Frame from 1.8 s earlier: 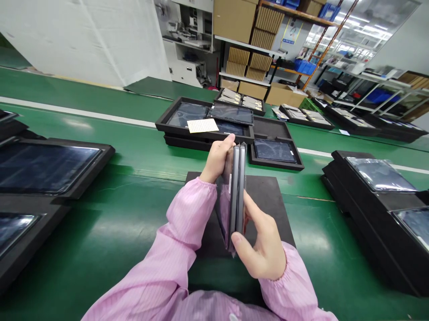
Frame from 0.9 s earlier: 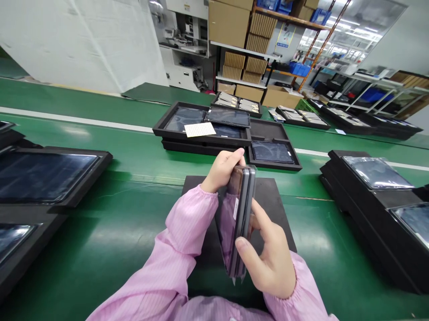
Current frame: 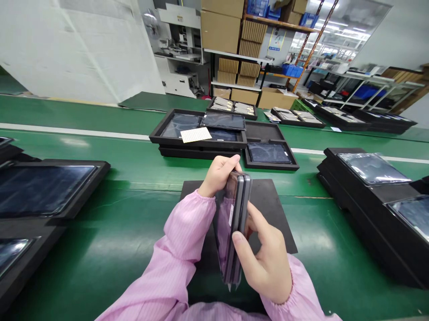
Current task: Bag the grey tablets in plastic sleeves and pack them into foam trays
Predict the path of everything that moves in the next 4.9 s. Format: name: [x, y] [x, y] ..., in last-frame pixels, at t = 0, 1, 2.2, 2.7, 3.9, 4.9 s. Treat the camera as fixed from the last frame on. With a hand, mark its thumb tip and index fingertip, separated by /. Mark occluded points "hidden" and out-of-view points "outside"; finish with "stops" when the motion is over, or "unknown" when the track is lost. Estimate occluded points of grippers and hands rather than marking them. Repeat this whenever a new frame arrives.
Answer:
grey tablet in plastic sleeve: [243, 225] [232, 204] [227, 194] [224, 193] [224, 198] [236, 231]
grey tablet in plastic sleeve: [230, 225] [223, 205] [219, 195] [217, 194] [216, 199] [226, 232]
left hand: [247, 152]/[239, 181] [213, 135]/[222, 158] [211, 143]/[217, 160] [210, 143]/[217, 159] [209, 139]/[218, 160] [227, 166]/[238, 169]
right hand: [240, 229]/[235, 196] [222, 259]/[221, 205] [222, 262]/[220, 205] [215, 246]/[219, 204] [228, 244]/[219, 202] [234, 197]/[235, 169]

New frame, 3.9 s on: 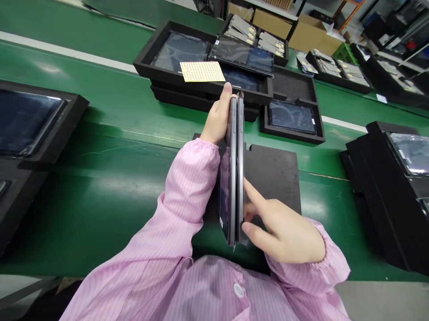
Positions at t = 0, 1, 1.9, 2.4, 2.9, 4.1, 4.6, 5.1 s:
grey tablet in plastic sleeve: [240, 169] [280, 238] hidden hidden [223, 192] [226, 179] [223, 181] [231, 182]
grey tablet in plastic sleeve: [230, 169] [247, 219] [257, 261] [223, 268] hidden hidden hidden [198, 182]
left hand: [230, 74]/[236, 116] [272, 124]/[274, 134] [288, 215]/[298, 166] [254, 183]/[257, 160] [202, 181]/[215, 172] [206, 211]/[217, 195] [209, 205]/[216, 187] [214, 200]/[213, 186]
right hand: [242, 225]/[232, 173] [263, 175]/[265, 132] [284, 189]/[278, 169] [270, 190]/[269, 158] [242, 170]/[240, 171] unknown

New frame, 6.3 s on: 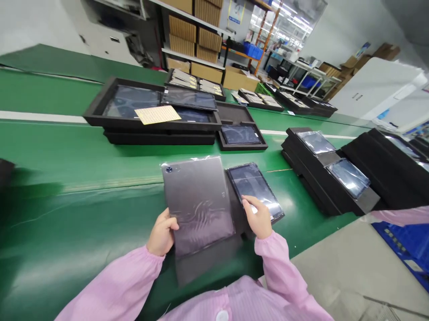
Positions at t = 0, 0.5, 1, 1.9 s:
grey tablet in plastic sleeve: [198, 203] [196, 201] [201, 200] [213, 202]
left hand: [175, 225]/[179, 210] [177, 226]/[183, 213] [178, 230]/[180, 220] [179, 215]/[187, 193]
right hand: [241, 200]/[236, 199] [193, 214]/[193, 227] outside [224, 197]/[222, 198]

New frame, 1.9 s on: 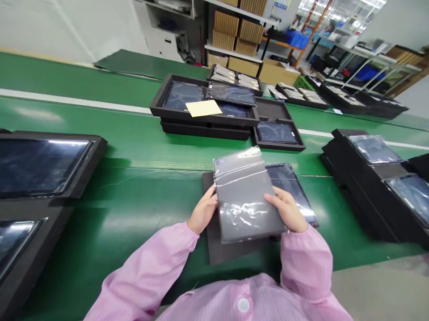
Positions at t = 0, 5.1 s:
left hand: [216, 202]/[222, 184] [207, 235]/[206, 228]
right hand: [261, 194]/[256, 195] [185, 221]/[188, 231]

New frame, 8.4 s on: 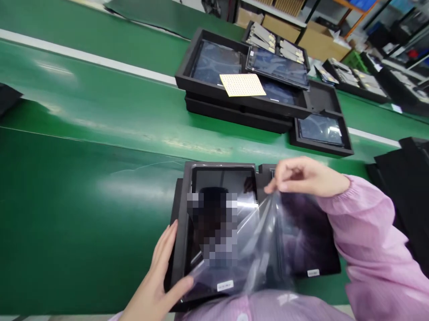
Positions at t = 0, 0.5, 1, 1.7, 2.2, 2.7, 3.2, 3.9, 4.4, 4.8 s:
left hand: [183, 269]/[172, 228] [191, 246]/[177, 211] [188, 242]/[179, 210] [268, 246]/[275, 221] [285, 270]/[290, 246] [282, 253]/[276, 254] [284, 258]/[281, 237] [278, 248]/[258, 211] [279, 252]/[269, 212] [280, 248]/[267, 210]
right hand: [273, 188]/[280, 188] [191, 161]/[180, 160] unknown

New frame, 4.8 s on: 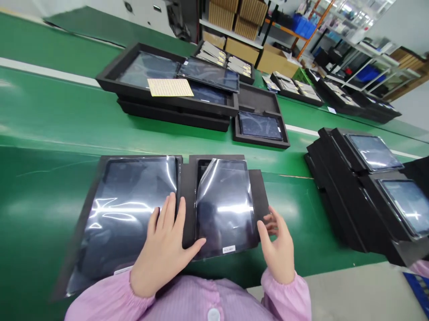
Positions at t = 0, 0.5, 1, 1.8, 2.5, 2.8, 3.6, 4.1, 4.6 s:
grey tablet in plastic sleeve: [127, 218] [145, 213] [133, 222] [146, 218] [176, 215] [149, 218] [173, 167] [170, 161] [176, 162]
grey tablet in plastic sleeve: [225, 205] [223, 208] [220, 210] [156, 231] [182, 170] [190, 193] [200, 163] [197, 158] [202, 159]
left hand: [202, 234]/[184, 197] [125, 217]/[100, 208] [103, 222]/[106, 203] [123, 216]/[128, 201] [53, 203]/[86, 186] unknown
right hand: [260, 221]/[264, 209] [237, 222]/[247, 206] [244, 217]/[253, 198] [187, 216]/[213, 187] [199, 205]/[211, 195] [140, 265]/[175, 196] [171, 232]/[193, 158] [194, 245]/[200, 158] [205, 233]/[201, 161]

